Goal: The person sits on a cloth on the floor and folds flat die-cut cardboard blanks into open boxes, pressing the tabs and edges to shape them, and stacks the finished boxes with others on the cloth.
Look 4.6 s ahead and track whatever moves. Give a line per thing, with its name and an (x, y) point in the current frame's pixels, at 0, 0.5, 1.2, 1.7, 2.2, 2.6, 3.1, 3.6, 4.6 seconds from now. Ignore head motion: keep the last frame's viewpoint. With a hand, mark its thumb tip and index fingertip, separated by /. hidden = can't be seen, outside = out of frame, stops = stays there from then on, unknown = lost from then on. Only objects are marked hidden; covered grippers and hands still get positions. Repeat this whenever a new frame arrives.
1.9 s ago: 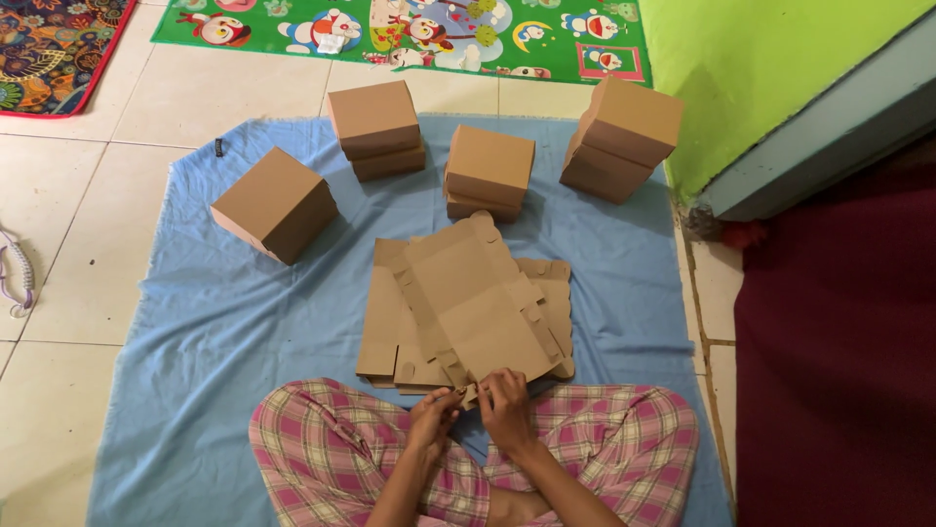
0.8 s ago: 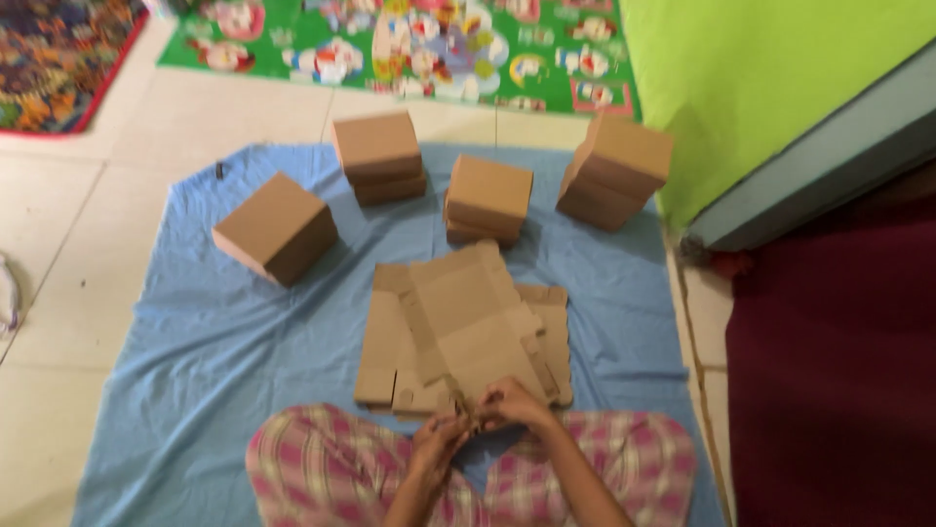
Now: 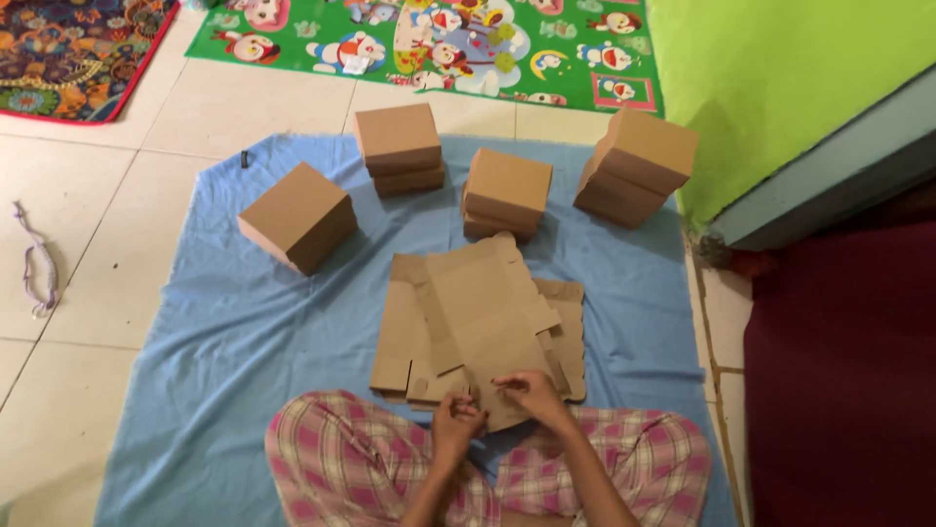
brown cardboard box blank: (486, 325) (503, 336) (493, 337) (500, 341) (494, 340) (492, 338) (493, 342) (508, 327) (510, 337)
left hand: (485, 414)/(469, 401) (467, 415)/(460, 382) (457, 410)/(447, 383) (455, 393)/(449, 370) (462, 396)/(449, 366) (452, 386)/(443, 363) (561, 337)/(537, 310) (552, 359)/(550, 331) (533, 383)/(537, 363)
right hand: (506, 394)/(497, 384) (536, 391)/(553, 369) (547, 385)/(544, 367) (540, 391)/(539, 369) (542, 393)/(542, 363) (539, 390)/(543, 364) (543, 391)/(541, 363) (550, 384)/(554, 360) (543, 379)/(548, 381)

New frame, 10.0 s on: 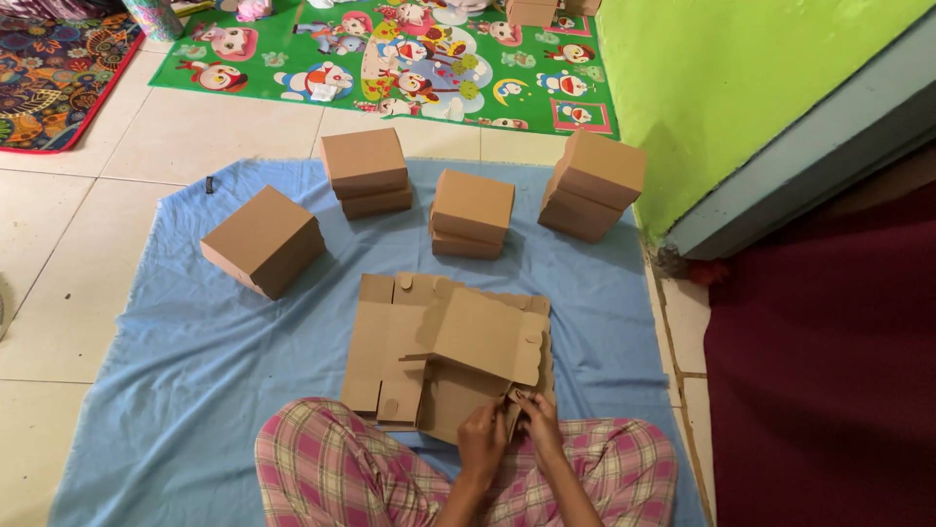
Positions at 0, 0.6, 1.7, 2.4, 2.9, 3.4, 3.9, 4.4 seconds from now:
left hand: (497, 417)/(500, 400) (501, 420)/(508, 395) (498, 419)/(508, 393) (501, 422)/(507, 396) (503, 426)/(507, 401) (440, 404)/(440, 378) (448, 405)/(428, 376) (432, 398)/(425, 382)
right hand: (521, 399)/(515, 396) (523, 402)/(522, 399) (526, 402)/(521, 396) (523, 403)/(521, 397) (518, 399)/(516, 399) (514, 401)/(518, 406) (524, 398)/(525, 380) (538, 397)/(554, 391)

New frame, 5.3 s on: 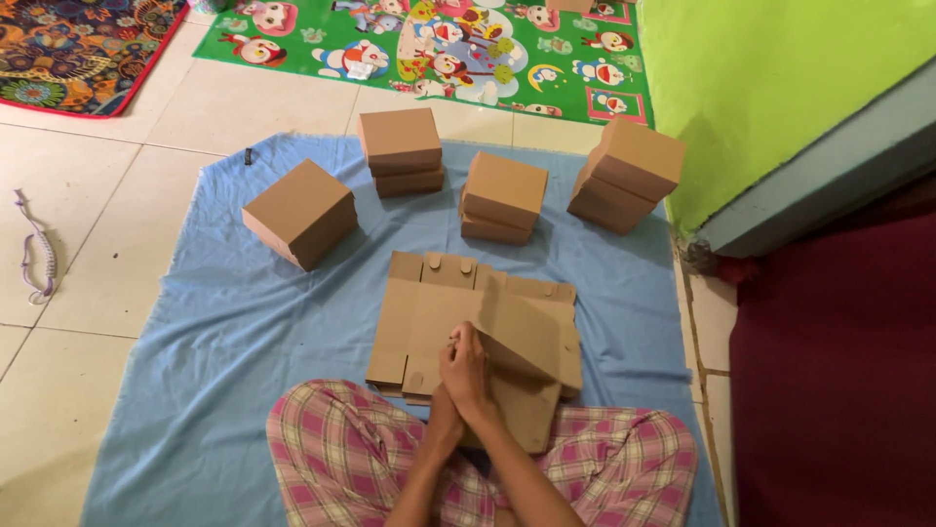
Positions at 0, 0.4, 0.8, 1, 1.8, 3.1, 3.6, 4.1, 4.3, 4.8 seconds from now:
brown cardboard box blank: (512, 366) (524, 375) (525, 377) (523, 373) (505, 357) (484, 350) (489, 354) (494, 363) stops
left hand: (469, 392)/(465, 371) (468, 397)/(469, 378) (466, 393)/(473, 370) (465, 387)/(469, 368) (458, 378)/(454, 358) (442, 372)/(440, 373) (436, 377)/(438, 377) (438, 377)/(441, 380) stops
right hand: (454, 347)/(455, 336) (467, 343)/(469, 331) (481, 343)/(479, 321) (479, 349)/(471, 320) (469, 353)/(472, 331) (459, 373)/(460, 369) (465, 377)/(463, 374) (460, 384)/(464, 380) stops

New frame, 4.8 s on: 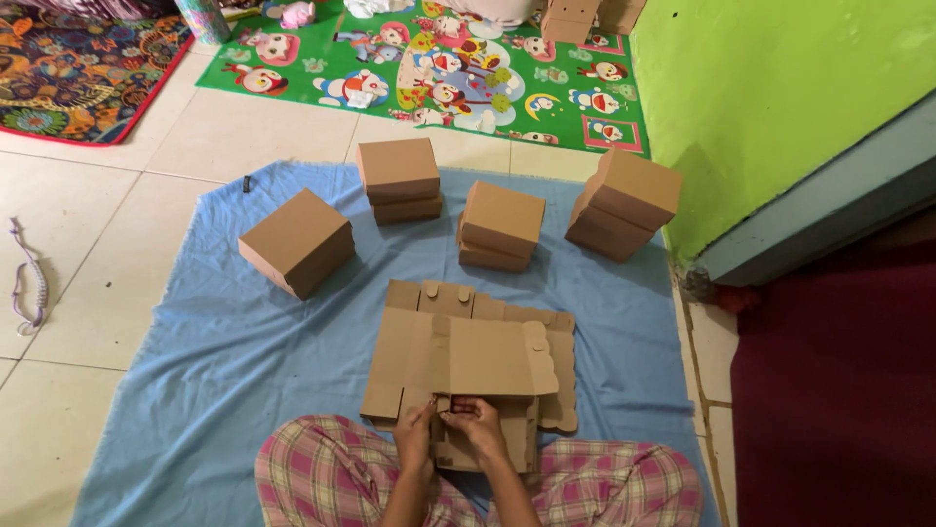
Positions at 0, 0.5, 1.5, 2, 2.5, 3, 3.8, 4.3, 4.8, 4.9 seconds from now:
brown cardboard box blank: (487, 392) (489, 395) (493, 399) (491, 397) (490, 394) (491, 395) (497, 385) (501, 379) (478, 403) (478, 402)
left hand: (430, 407)/(435, 409) (433, 406)/(435, 408) (438, 409)/(433, 407) (438, 404)/(434, 405) (447, 403)/(443, 407) (445, 407)/(443, 401) (443, 411)/(445, 388) (451, 383)/(449, 368) (455, 408)/(448, 393) (477, 421)/(468, 408)
right hand: (447, 418)/(455, 403) (455, 422)/(456, 406) (457, 417)/(457, 413) (463, 406)/(458, 409) (460, 410)/(453, 403) (462, 413)/(456, 406) (550, 391)/(566, 365) (573, 393)/(568, 383) (534, 406)/(542, 385) (532, 410)/(540, 389)

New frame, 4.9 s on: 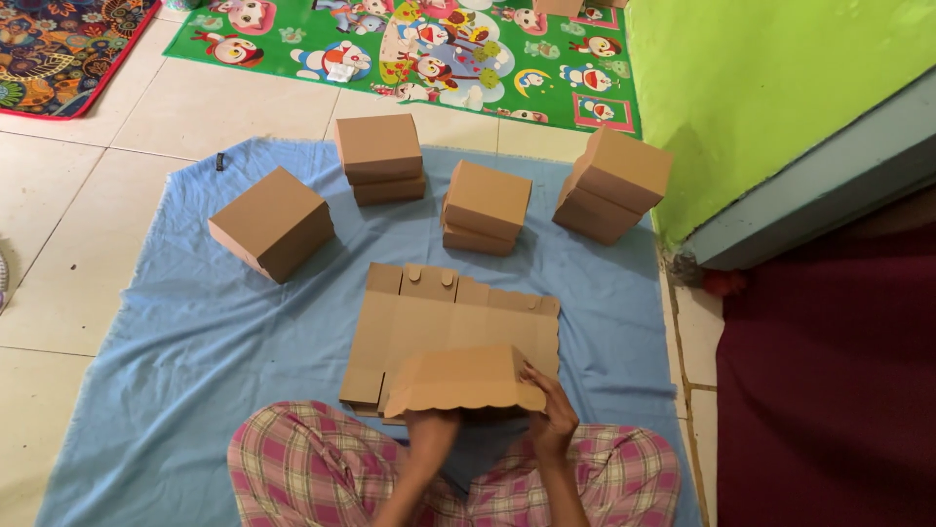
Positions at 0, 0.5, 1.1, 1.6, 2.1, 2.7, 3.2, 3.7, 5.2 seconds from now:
brown cardboard box blank: (465, 384) (464, 383) (468, 385) (467, 384) (467, 388) (473, 388) (474, 385) (479, 387) (478, 398)
left hand: (464, 403)/(455, 390) (512, 400)/(504, 400) (516, 414)/(506, 410) (506, 413)/(504, 407) (515, 417)/(520, 401) (519, 416)/(522, 405) (520, 416)/(522, 402) (527, 422)/(534, 402) (419, 386)/(395, 349)
right hand: (518, 393)/(527, 372) (525, 396)/(521, 384) (532, 390)/(529, 378) (532, 397)/(531, 389) (535, 398)/(533, 392) (543, 407)/(538, 401) (541, 406)/(537, 402) (542, 404)/(550, 407) (526, 394)/(533, 367)

